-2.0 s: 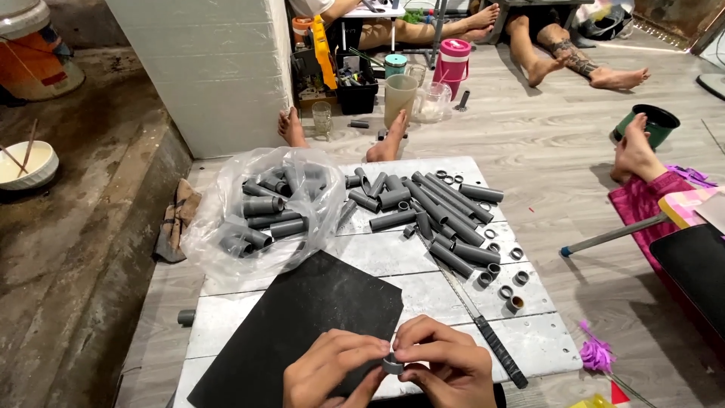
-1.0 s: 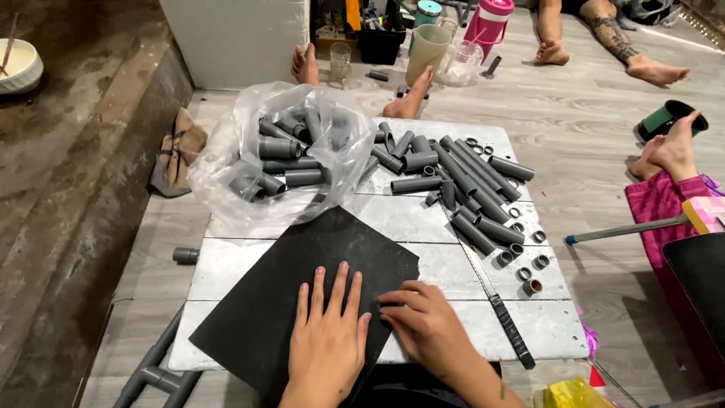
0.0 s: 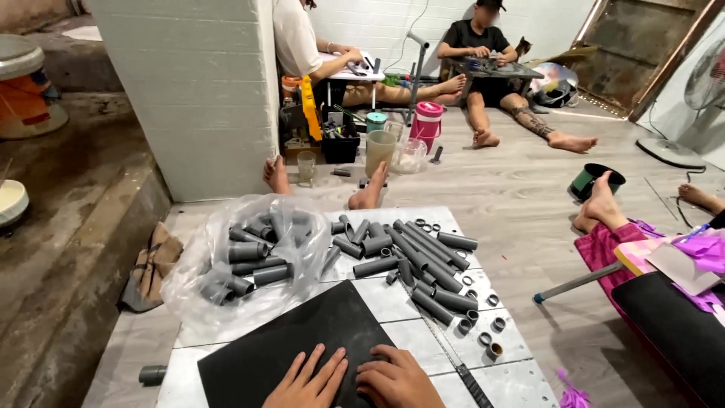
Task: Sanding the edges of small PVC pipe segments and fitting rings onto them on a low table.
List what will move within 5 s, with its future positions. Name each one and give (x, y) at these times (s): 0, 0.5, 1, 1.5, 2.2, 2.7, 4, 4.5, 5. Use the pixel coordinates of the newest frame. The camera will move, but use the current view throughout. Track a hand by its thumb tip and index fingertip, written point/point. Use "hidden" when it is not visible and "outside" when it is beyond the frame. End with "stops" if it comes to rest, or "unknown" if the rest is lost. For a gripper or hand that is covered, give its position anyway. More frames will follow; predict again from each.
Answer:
black sandpaper sheet: (300, 357) (311, 367) (314, 371) (316, 370) (315, 369) (324, 364) (320, 368) stops
left hand: (338, 401)/(344, 364) (336, 403)/(323, 360) (344, 391)/(330, 349) (340, 391)/(330, 347) (339, 389)/(330, 346) (336, 384)/(332, 344) (314, 384)/(304, 351) stops
right hand: (359, 388)/(363, 383) outside/(391, 366) outside/(374, 393) outside/(355, 402) outside/(377, 388) outside/(366, 394) outside/(341, 392) outside/(374, 360) outside

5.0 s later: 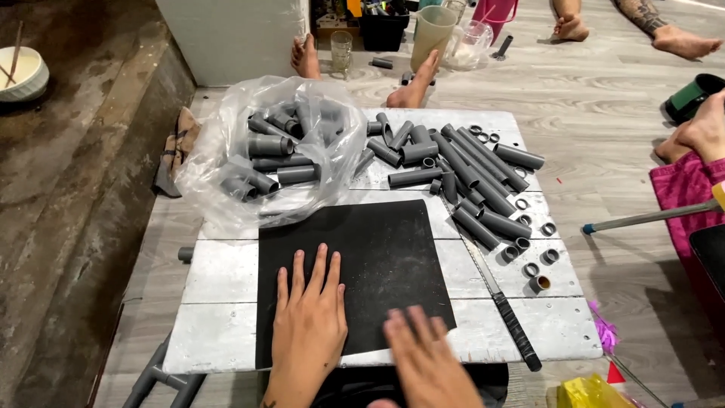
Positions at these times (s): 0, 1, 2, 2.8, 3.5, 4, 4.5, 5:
right hand: (368, 401)/(390, 324) (368, 306)/(386, 254) (384, 360)/(415, 296) (397, 340)/(428, 282) (352, 361)/(363, 294) (373, 325)/(384, 269) (383, 321)/(393, 268) (405, 323)/(421, 269)

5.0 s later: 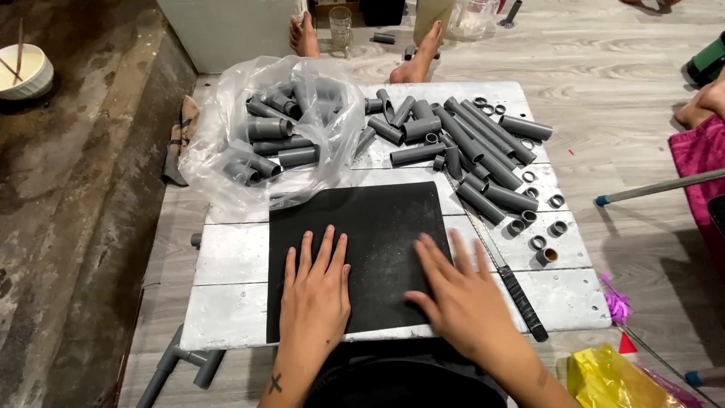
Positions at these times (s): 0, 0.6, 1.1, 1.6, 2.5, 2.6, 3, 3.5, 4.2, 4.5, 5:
small gray PVC ring: hidden hidden hidden (409, 302) (406, 308) (404, 309) (400, 311) (404, 309) (402, 317) (399, 314) (403, 284)
left hand: (348, 269)/(341, 239) (349, 267)/(341, 236) (345, 267)/(344, 240) (398, 313)/(401, 293) (379, 313)/(385, 313) (384, 318)/(388, 314) (392, 324)/(392, 322) (351, 296)/(365, 295) (405, 336)/(400, 327) (394, 329)/(390, 329) (284, 284)/(287, 257)
right hand: (406, 296)/(421, 242) (403, 327)/(406, 273) (389, 294)/(383, 277) (410, 320)/(410, 293) (405, 321)/(406, 302) (405, 323)/(405, 303) (401, 321)/(401, 303) (402, 328)/(401, 303) (409, 327)/(400, 309) (404, 325)/(398, 306) (406, 296)/(398, 276)

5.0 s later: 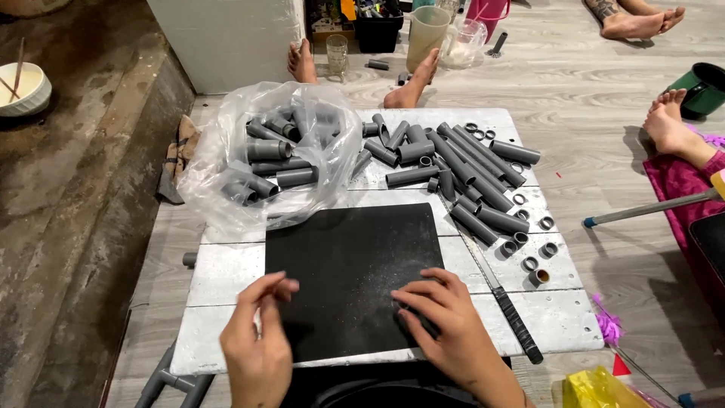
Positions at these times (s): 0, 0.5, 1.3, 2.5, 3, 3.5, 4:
small gray PVC ring: (399, 306) hidden hidden (514, 291) (494, 304) (446, 312) (411, 289)
left hand: (279, 305)/(284, 278) (329, 296)/(326, 261) (329, 296)/(328, 261) (52, 343)/(56, 301) (211, 310)/(194, 278) (361, 298)/(361, 272) (367, 297)/(358, 263)
right hand: (402, 318)/(393, 298) (386, 355)/(389, 296) (371, 401)/(379, 323) (515, 307)/(516, 287) (500, 322)/(492, 304) (454, 322)/(448, 301) (420, 311)/(414, 292)

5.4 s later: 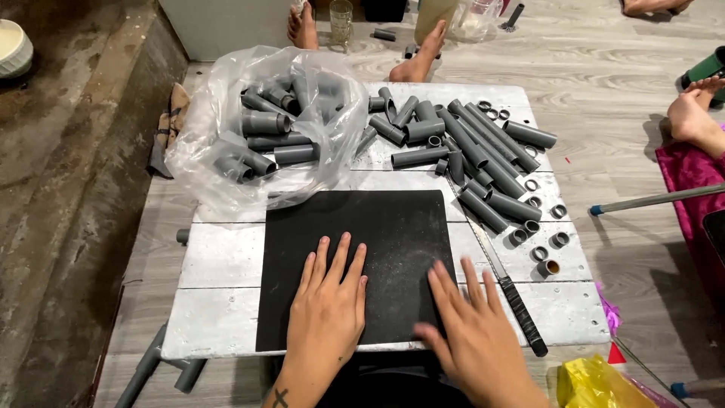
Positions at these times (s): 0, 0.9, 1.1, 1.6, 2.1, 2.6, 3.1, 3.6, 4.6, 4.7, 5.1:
small gray PVC ring: hidden hidden hidden (419, 307) (420, 322) (422, 326) (419, 334) (417, 292) (418, 263) (416, 271) (411, 275)
left hand: (364, 281)/(362, 249) (367, 282)/(364, 250) (365, 290)/(364, 254) (390, 315)/(397, 291) (419, 340)/(421, 319) (421, 341)/(427, 311) (426, 353)/(427, 325) (377, 295)/(376, 278) (370, 288)/(364, 255) stops
right hand: (414, 330)/(433, 274) (417, 326)/(431, 275) (381, 313)/(382, 270) (427, 321)/(423, 284) (423, 339)/(426, 299) (426, 341)/(428, 306) (429, 339)/(440, 327) (423, 313)/(416, 301) (421, 269)/(416, 246) (423, 281)/(413, 261) (421, 316)/(431, 260)

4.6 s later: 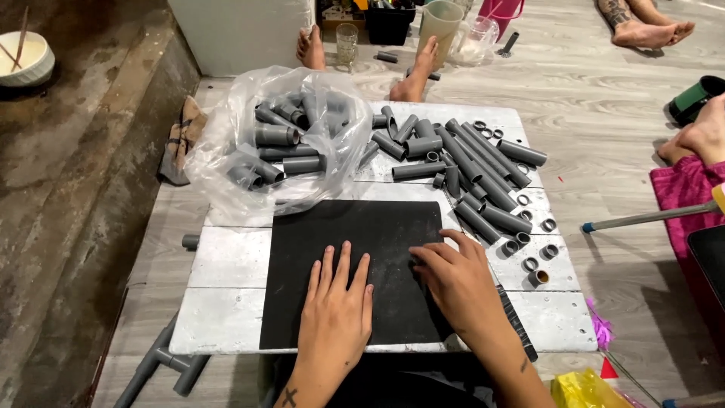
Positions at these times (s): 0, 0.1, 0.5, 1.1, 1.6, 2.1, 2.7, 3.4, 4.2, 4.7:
right hand: (419, 273)/(414, 251) (420, 284)/(411, 266) (419, 318)/(429, 264) (370, 347)/(379, 280) (389, 323)/(405, 261) (401, 344)/(422, 277) (371, 389)/(388, 306) (389, 387)/(407, 307) (410, 338)/(399, 306) (386, 334)/(375, 297)

